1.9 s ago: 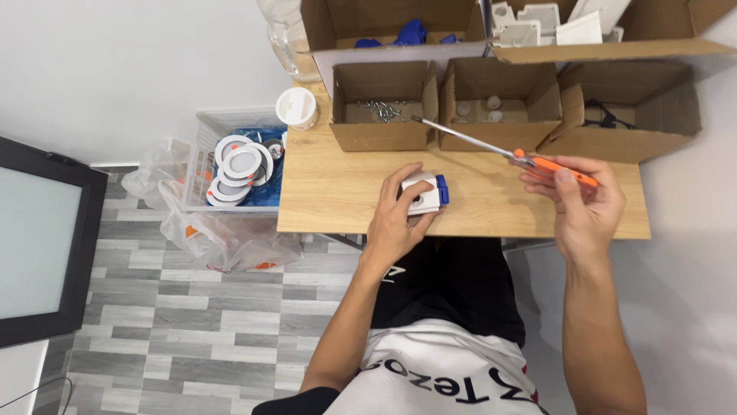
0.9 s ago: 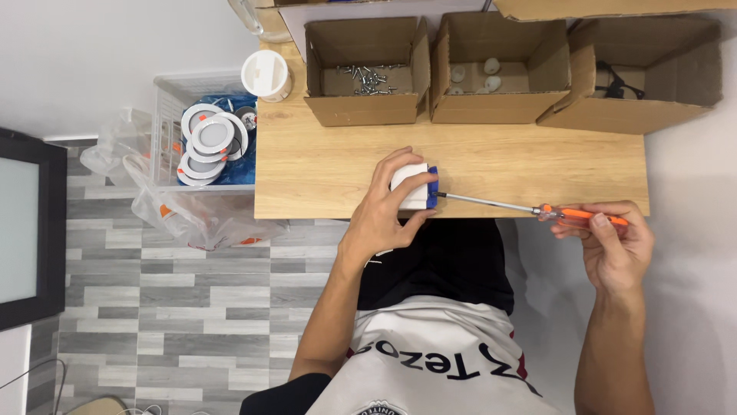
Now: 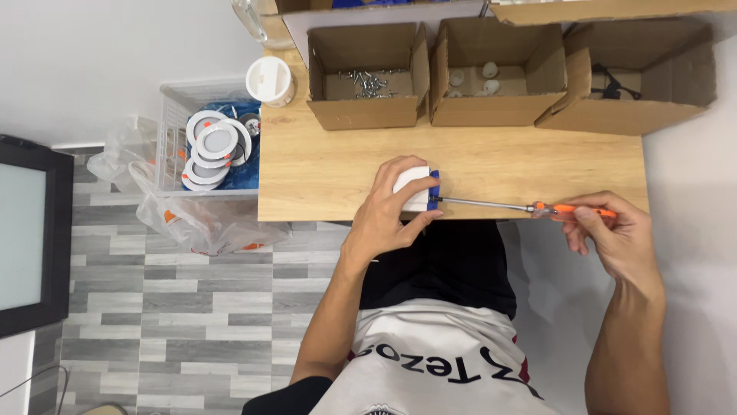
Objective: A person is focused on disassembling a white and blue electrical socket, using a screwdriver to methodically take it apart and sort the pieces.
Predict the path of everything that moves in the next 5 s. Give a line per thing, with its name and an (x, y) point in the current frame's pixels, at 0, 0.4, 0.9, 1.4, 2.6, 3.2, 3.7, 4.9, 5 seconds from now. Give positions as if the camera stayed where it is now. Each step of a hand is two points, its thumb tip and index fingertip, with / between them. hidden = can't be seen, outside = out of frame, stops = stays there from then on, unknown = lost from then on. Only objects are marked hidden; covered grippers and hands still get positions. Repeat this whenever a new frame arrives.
right hand: (578, 208)/(568, 209) (563, 226)/(573, 215) (569, 212)/(568, 204) (577, 201)/(570, 191) (568, 221)/(586, 203) (570, 222)/(588, 204) (572, 214)/(576, 204) (580, 205)/(569, 207) (577, 217)/(579, 210)

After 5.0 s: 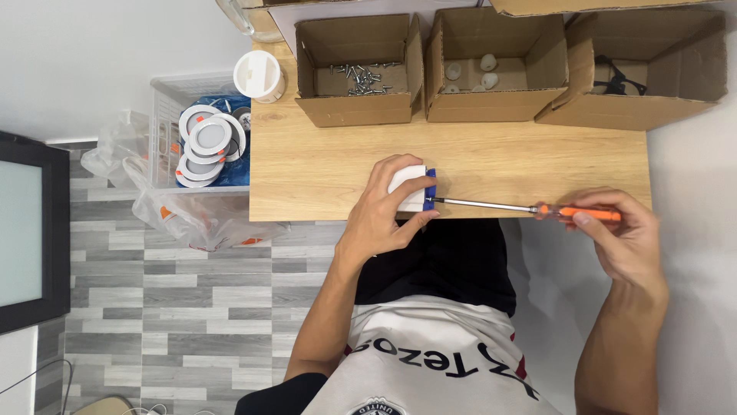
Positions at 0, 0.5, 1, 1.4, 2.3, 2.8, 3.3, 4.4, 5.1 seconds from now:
orange-handled screwdriver: (529, 209) (527, 215) (534, 213) (546, 207) (553, 205) (551, 197) (545, 203) (534, 206) (533, 204)
left hand: (437, 210)/(433, 181) (437, 210)/(433, 182) (441, 210)/(442, 184) (439, 190)/(446, 184) (406, 93)/(405, 78) (437, 202)/(425, 160) (439, 196)/(434, 168) (432, 199)/(437, 187) (432, 200)/(438, 188)
right hand: (578, 217)/(580, 209) (577, 226)/(570, 214) (583, 239)/(589, 224) (597, 234)/(601, 220) (605, 232)/(608, 219) (614, 216)/(613, 209) (611, 215)/(607, 210) (590, 204)/(583, 213) (580, 221)/(578, 201)

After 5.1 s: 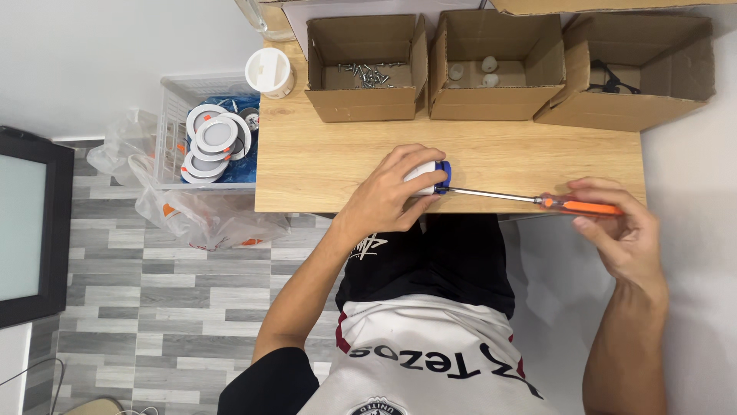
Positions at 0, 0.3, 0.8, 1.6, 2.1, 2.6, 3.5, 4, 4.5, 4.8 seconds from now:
right hand: (580, 217)/(577, 197) (580, 210)/(571, 203) (578, 208)/(566, 194) (585, 200)/(570, 200) (571, 216)/(587, 182) (573, 216)/(591, 206) (586, 208)/(577, 201) (593, 200)/(578, 193) (576, 226)/(599, 202) (588, 209)/(567, 208)

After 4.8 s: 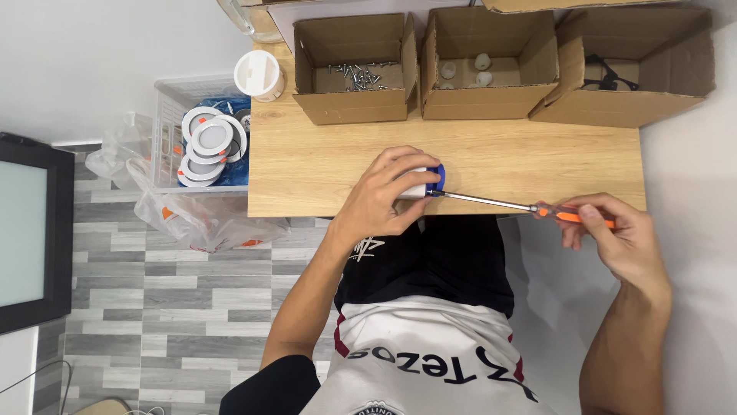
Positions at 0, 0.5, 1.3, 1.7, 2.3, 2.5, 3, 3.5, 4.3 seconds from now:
orange-handled screwdriver: (530, 209) (530, 207) (543, 205) (550, 205) (546, 203) (556, 198) (560, 191) (555, 191) (542, 201)
white and blue electrical socket: (420, 181) (420, 179) (417, 181) (411, 178) (411, 180) (411, 180) (425, 156) (425, 170) (428, 172)
left hand: (429, 194)/(438, 180) (429, 193)/(437, 181) (436, 189)/(431, 188) (428, 184)/(425, 184) (381, 61)/(362, 69) (426, 164)/(412, 133) (446, 177)/(440, 138) (444, 194)/(441, 170) (443, 194)/(446, 175)
right hand: (585, 209)/(564, 208) (594, 216)/(573, 198) (589, 228)/(604, 222) (599, 228)/(615, 222) (593, 228)/(610, 218) (618, 210)/(620, 200) (633, 193)/(629, 194) (625, 191)/(623, 194) (605, 193)/(601, 207)

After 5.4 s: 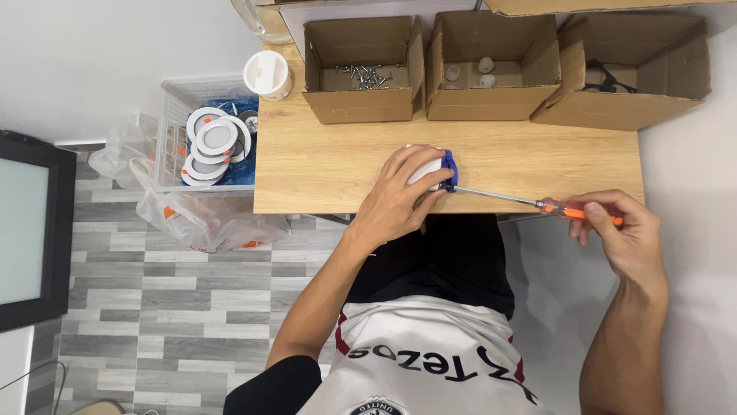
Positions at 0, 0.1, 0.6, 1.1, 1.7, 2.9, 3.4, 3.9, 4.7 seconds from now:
orange-handled screwdriver: (538, 204) (539, 201) (537, 198) (542, 197) (539, 201) (538, 201) (536, 199) (549, 197) (553, 199)
right hand: (591, 201)/(577, 204) (584, 208)/(583, 202) (585, 199)/(578, 199) (580, 215)/(599, 208) (577, 219)/(589, 206) (587, 199)/(585, 201) (578, 205)/(580, 192) (591, 217)/(615, 206) (597, 223)/(612, 227)

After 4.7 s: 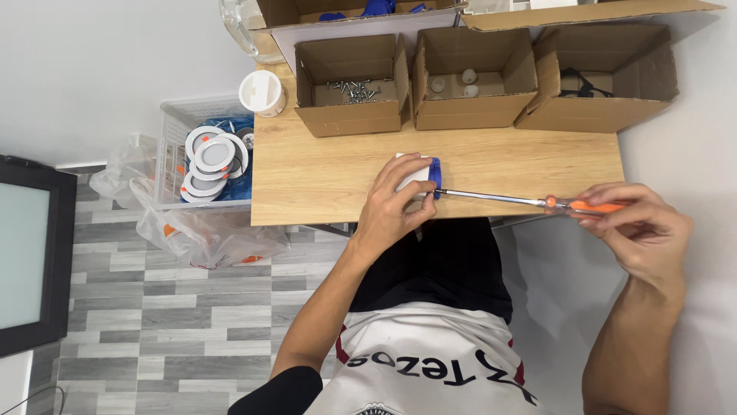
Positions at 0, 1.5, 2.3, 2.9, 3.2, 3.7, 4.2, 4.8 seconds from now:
orange-handled screwdriver: (541, 203) (521, 171) (492, 161) stops
white and blue electrical socket: (418, 176) (417, 180) (424, 178) (429, 175) (431, 173) (431, 163) (425, 160) (425, 166)
small silver screw: (435, 190) (365, 77) hidden hidden hidden hidden hidden hidden
left hand: (428, 191)/(432, 188) (362, 75)/(344, 83) (448, 193)/(439, 160) (428, 170)/(441, 152) (430, 169)/(443, 152) (429, 154)/(439, 143) (424, 150)/(430, 142) (425, 158)/(427, 146)
right hand: (584, 224)/(598, 227) (554, 194)/(568, 181) (520, 181)/(527, 173) (518, 183)/(529, 173) (519, 182)/(530, 172) (517, 180)/(532, 170) (518, 174)/(531, 167) (517, 180)/(539, 161)

